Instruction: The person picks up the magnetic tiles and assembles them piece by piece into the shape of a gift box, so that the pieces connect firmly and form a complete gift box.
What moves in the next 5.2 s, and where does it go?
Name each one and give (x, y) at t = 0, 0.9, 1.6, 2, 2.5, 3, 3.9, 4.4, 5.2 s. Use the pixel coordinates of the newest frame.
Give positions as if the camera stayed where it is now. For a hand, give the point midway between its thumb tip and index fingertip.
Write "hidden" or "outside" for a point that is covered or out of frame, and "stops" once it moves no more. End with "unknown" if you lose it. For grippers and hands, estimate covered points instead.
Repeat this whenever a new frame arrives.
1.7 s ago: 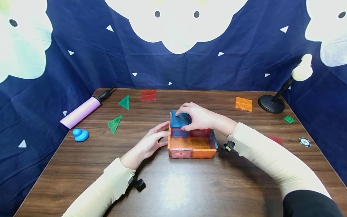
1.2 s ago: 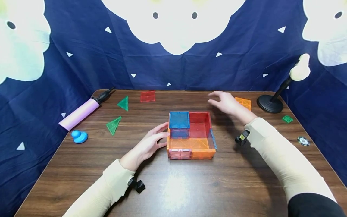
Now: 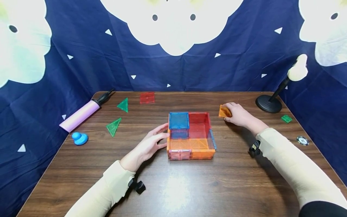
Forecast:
orange square magnetic tile: (226, 112) (209, 108) (200, 119) stops
red square magnetic tile: (274, 139) (274, 139) (274, 139) (274, 139) (274, 139) (265, 139) (253, 137) (230, 125) (182, 138)
left hand: (165, 129) (164, 129) (164, 129) (166, 121) stops
right hand: (220, 113) (203, 110) (192, 123) (201, 118) (252, 130) (254, 132) (245, 140) (222, 128) (175, 141)

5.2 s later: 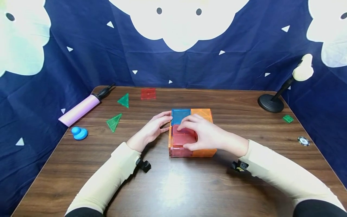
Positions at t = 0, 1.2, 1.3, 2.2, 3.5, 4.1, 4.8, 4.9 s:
red square magnetic tile: (148, 93) (150, 93) (150, 93) (155, 110) (205, 130) (206, 137) stops
left hand: (168, 115) (151, 98) (149, 99) (152, 113) (204, 134) (204, 140) (174, 108) (171, 109)
right hand: (177, 139) (203, 113) (203, 114) (205, 115) (204, 116) (204, 116) (211, 129) (212, 134)

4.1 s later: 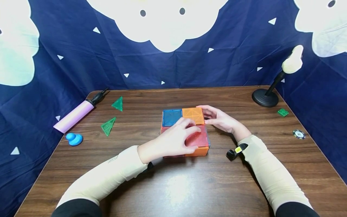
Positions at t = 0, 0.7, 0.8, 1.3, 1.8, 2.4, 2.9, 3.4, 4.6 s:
blue square magnetic tile: (172, 117) (172, 117) (172, 117) (170, 119) (169, 125) (169, 126) (178, 130) stops
orange square magnetic tile: (193, 116) (193, 116) (193, 116) (190, 115) (180, 110) stops
red square magnetic tile: (173, 136) (173, 136) (173, 136) (174, 137) (187, 135) (189, 136) (201, 130) stops
red square magnetic tile: (196, 136) (195, 136) (195, 136) (195, 133) (198, 119) (198, 119) (198, 112) stops
multicolored magnetic tile box: (185, 134) (185, 134) (185, 134) (185, 133) (183, 129) (183, 130) (189, 128) stops
light green triangular magnetic tile: (108, 126) (108, 126) (108, 126) (108, 126) (108, 126) (108, 126) (108, 126) hidden (139, 127)
left hand: (194, 140) (164, 109) (162, 110) (158, 115) (152, 125) (157, 119) (163, 129) (121, 117) (130, 130)
right hand: (195, 115) (202, 127) (202, 133) (200, 133) (206, 120) (203, 129) (205, 119) stops

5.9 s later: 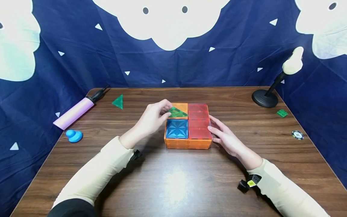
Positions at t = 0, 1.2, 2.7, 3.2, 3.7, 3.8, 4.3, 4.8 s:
green triangular magnetic tile: (118, 102) hidden (139, 116) (153, 100) (196, 102) (199, 106) (201, 115) (200, 115)
left hand: (167, 111) (121, 99) (130, 113) (143, 98) (185, 101) (188, 104) (192, 112) (190, 108)

